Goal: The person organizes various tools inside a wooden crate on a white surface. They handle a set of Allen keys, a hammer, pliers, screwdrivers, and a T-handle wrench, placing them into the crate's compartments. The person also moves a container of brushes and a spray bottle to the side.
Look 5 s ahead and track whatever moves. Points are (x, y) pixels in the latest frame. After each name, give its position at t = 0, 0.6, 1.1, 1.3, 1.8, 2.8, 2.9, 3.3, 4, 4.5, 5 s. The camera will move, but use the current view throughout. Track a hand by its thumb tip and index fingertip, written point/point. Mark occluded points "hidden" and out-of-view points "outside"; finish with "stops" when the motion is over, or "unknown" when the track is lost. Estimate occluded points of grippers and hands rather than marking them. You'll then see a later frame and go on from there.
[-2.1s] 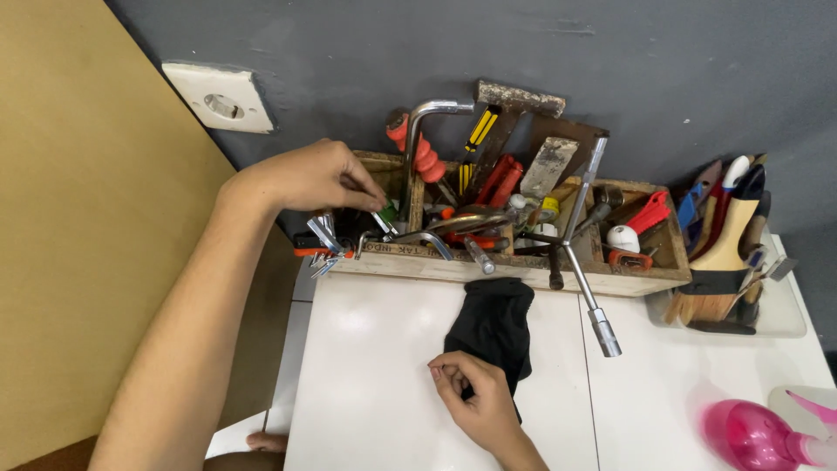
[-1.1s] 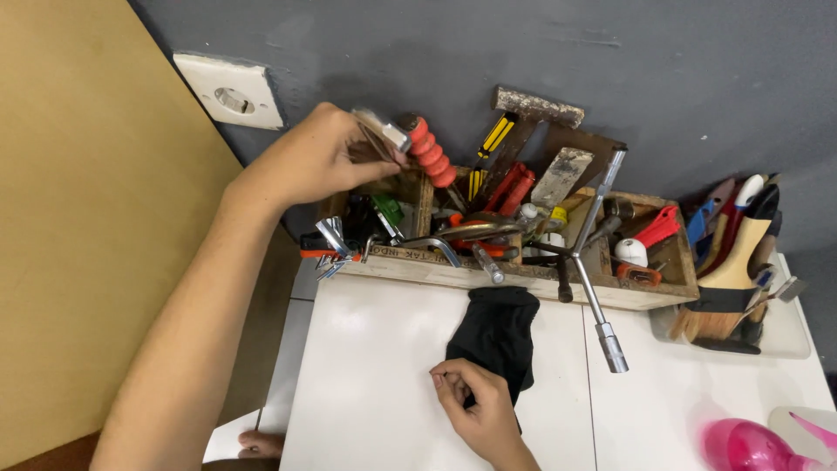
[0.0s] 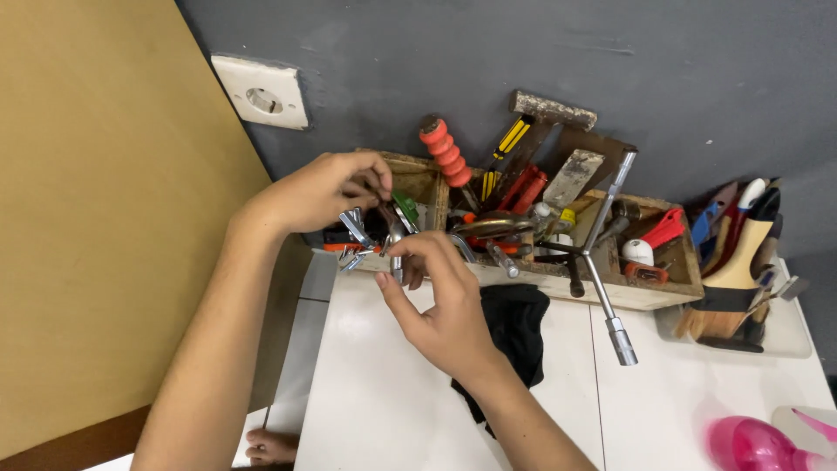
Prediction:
chrome L-shaped socket wrench: (394, 233) (373, 240) stops
chisel with ribbed red handle: (449, 157) (448, 156) (446, 152) (433, 118) (373, 92) (373, 127) (369, 127) (361, 117) (409, 122) (366, 118) (342, 121)
rusty hammer: (536, 139) (536, 139) (539, 134) (538, 135) (538, 134) (466, 70) (451, 87) (460, 108) (485, 148) (431, 126) (368, 85)
left hand: (377, 204)/(397, 186) (429, 148)/(425, 116) (444, 137)/(455, 109) (425, 84)/(439, 63) (362, 39)/(380, 0) (368, 106)/(383, 73) (365, 110)/(377, 76) (356, 95)/(360, 53) (419, 105)/(430, 63) (370, 99)/(368, 65) (338, 101)/(333, 91)
right hand: (383, 273)/(389, 254) (561, 188)/(563, 167) (516, 163)/(578, 108) (512, 156)/(568, 107) (518, 152)/(565, 106) (447, 73)/(516, 9) (434, 93)/(488, 36) (450, 110)/(495, 62) (487, 134)/(528, 129) (429, 114)/(454, 84) (359, 92)/(392, 26)

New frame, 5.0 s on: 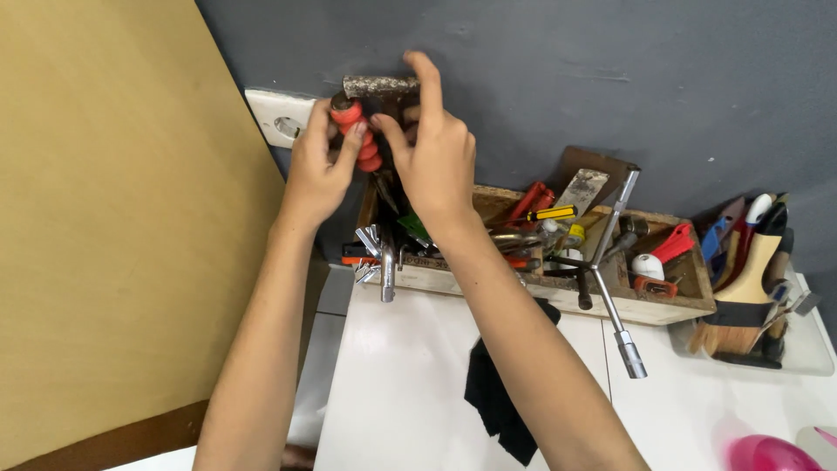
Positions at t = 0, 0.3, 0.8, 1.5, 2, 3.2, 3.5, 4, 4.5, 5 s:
chisel with ribbed red handle: (362, 144) (363, 155) (354, 152) (371, 154) (368, 157) (362, 163) (376, 166) (388, 167) stops
rusty hammer: (386, 111) (377, 114) (369, 120) stops
old metal scissors: (515, 239) (515, 239) (515, 239) (503, 243) (547, 168) (376, 197) (382, 192) (382, 200) stops
large silver Allen key: (468, 254) (468, 254) (468, 254) (468, 254) (468, 254) hidden hidden (470, 249) (449, 254) (454, 250)
left hand: (360, 126)/(354, 117) (360, 139)/(361, 131) (377, 155)/(366, 139) (382, 179)/(369, 150) (387, 173)/(384, 178) (367, 213)/(377, 159) (366, 212)/(378, 164) (350, 179)/(333, 135) (428, 244)/(413, 189) (422, 235)/(412, 190)
right hand: (378, 118)/(409, 60) (367, 117)/(401, 80) (385, 159)/(397, 122) (497, 254)/(493, 229) (546, 126)/(540, 120) (395, 185)/(387, 170) (414, 241)/(420, 194) (477, 270)/(482, 263) (435, 279)/(448, 279) (461, 264)/(468, 226)

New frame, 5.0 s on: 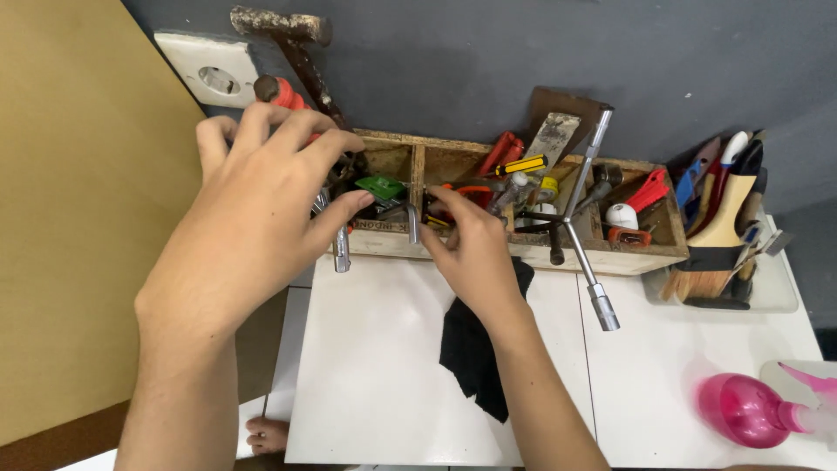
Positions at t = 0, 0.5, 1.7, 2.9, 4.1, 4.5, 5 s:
black metal tool: hidden (459, 150) (384, 155) hidden hidden hidden hidden
orange and grey pliers: (468, 196) (468, 196) (468, 196) (470, 173) (450, 135) (433, 147) (442, 163)
left hand: (366, 197)/(353, 146) (351, 156)/(362, 149) (355, 132)/(371, 120) (458, 277)/(458, 286) (459, 259)/(466, 266) stops
right hand: (423, 227)/(428, 185) (485, 154)/(486, 122) (436, 201)/(426, 194) (481, 210)/(487, 179) (465, 171)/(463, 121) (434, 176)/(425, 133) (418, 166)/(420, 120)

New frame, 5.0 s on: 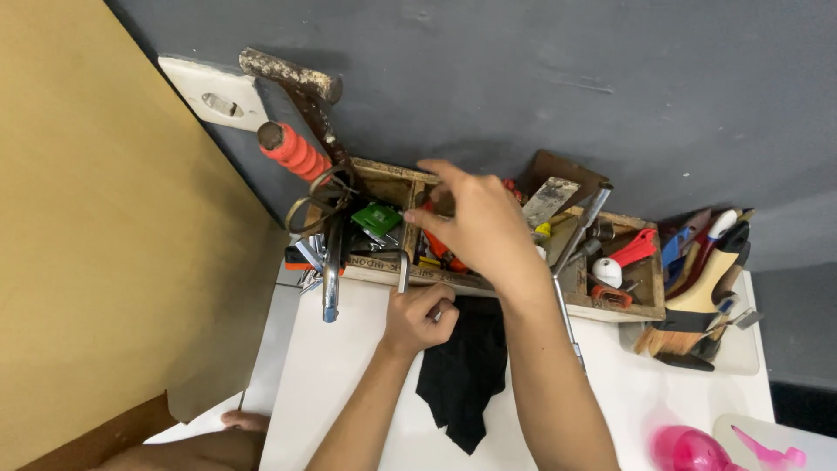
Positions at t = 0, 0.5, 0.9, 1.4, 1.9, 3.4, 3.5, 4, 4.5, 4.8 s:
orange and grey pliers: (435, 238) (454, 244) (460, 247) (474, 239) (478, 232) (511, 254) (506, 248) (422, 182) (387, 179) (377, 178)
yellow and black screwdriver: (429, 262) (429, 262) (429, 262) (429, 262) (429, 262) (387, 325) (394, 325) (455, 306) (450, 295) (451, 296)
left hand: (444, 297)/(449, 309) (444, 298)/(448, 310) (454, 295)/(448, 304) (442, 298)/(449, 308) (437, 301)/(446, 307) (389, 341)/(389, 319) (399, 339)/(398, 319) (472, 300)/(458, 296) (468, 302)/(456, 280) (469, 301)/(457, 279)
right hand: (414, 218)/(420, 169) (449, 226)/(453, 202) (447, 326)/(456, 203) (494, 269)/(478, 207) (495, 247)/(498, 183) (546, 269)/(564, 205) (547, 261)/(571, 200) (425, 195)/(442, 128) (396, 181)/(378, 142) (374, 185)/(360, 150)

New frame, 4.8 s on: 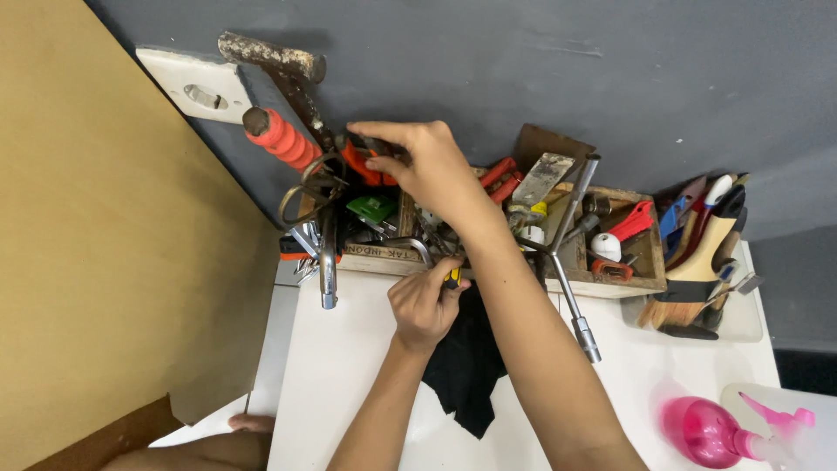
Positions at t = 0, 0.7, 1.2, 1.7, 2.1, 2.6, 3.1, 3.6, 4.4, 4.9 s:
large silver Allen key: (416, 243) (416, 243) (416, 243) (416, 243) (416, 243) (421, 245) (415, 248) (415, 255) (415, 262) (415, 262)
yellow and black screwdriver: hidden (503, 244) (483, 218) hidden hidden hidden hidden hidden hidden hidden
yellow and black screwdriver: (451, 277) (444, 265) (436, 258) (436, 239) (436, 238) (445, 243) (421, 242) (455, 177) (439, 162) (431, 134)
left hand: (469, 282)/(456, 261) (457, 260)/(440, 246) (442, 258)/(432, 238) (439, 261)/(435, 240) (438, 259)/(434, 240) (417, 272)/(413, 266) (415, 272)/(407, 281) (417, 254)/(412, 199) (445, 176)/(441, 156) (426, 182)/(420, 106)
right hand: (366, 168)/(349, 132) (449, 291)/(437, 258) (490, 227)/(492, 220) (467, 245)/(465, 217) (493, 223)/(481, 206) (433, 248)/(434, 227) (431, 262)/(413, 236) (426, 219)/(431, 183) (434, 197)/(435, 173) (435, 198)/(441, 153)

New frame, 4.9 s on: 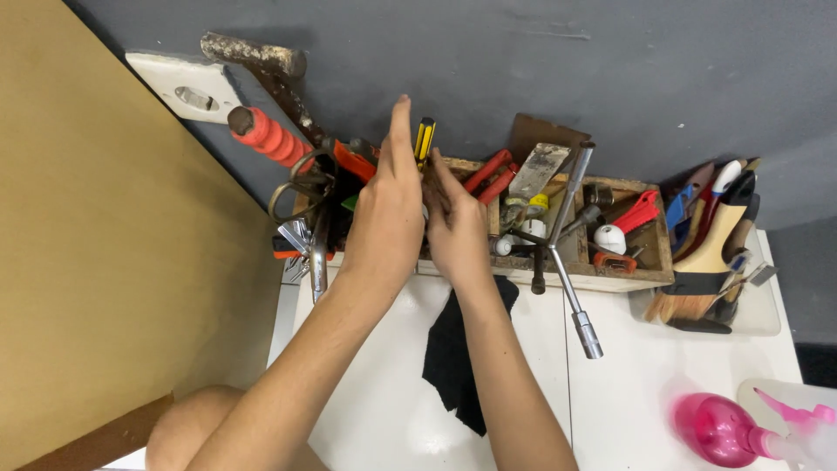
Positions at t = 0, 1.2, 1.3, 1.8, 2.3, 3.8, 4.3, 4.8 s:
yellow and black screwdriver: hidden (436, 219) (434, 211) (426, 162) (463, 184) stops
red-handled pliers: (490, 177) (490, 177) (490, 177) (490, 177) (502, 163) (430, 175) (436, 176) (443, 209)
clear-handled tester screwdriver: (507, 246) (507, 246) (507, 246) (507, 246) (507, 246) (507, 246) (467, 240) (435, 234)
left hand: (416, 177)/(405, 99) (394, 215)/(419, 191) (395, 217)/(416, 194) (389, 219)/(404, 192) (390, 225)/(403, 189) (488, 241)/(484, 196) (468, 225)/(451, 216) (438, 243)/(425, 189)
right hand: (428, 193)/(434, 147) (455, 226)/(451, 219) (449, 226)/(445, 218) (421, 183)/(428, 158) (463, 205)/(454, 182) (618, 236)/(622, 220) (542, 292)/(544, 282) (528, 286)/(557, 244)

